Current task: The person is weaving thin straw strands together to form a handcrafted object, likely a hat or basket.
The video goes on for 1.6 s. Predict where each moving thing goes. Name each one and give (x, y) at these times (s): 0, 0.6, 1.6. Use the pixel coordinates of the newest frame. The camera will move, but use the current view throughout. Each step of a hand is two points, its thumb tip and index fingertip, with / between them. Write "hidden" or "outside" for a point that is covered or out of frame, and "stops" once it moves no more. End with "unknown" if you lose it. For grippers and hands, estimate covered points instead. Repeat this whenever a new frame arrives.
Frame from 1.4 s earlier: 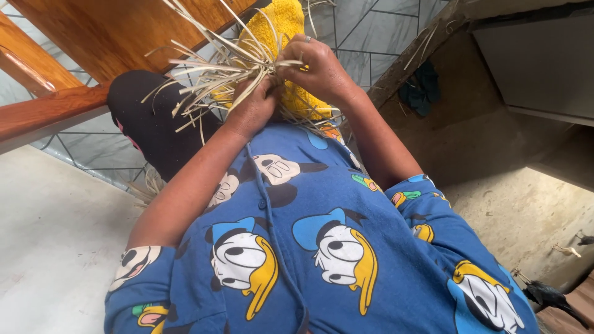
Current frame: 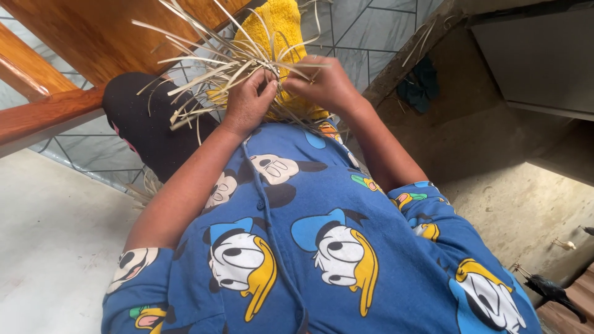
right hand: (287, 82)/(292, 87) (284, 74)/(283, 79) (292, 89)/(292, 84)

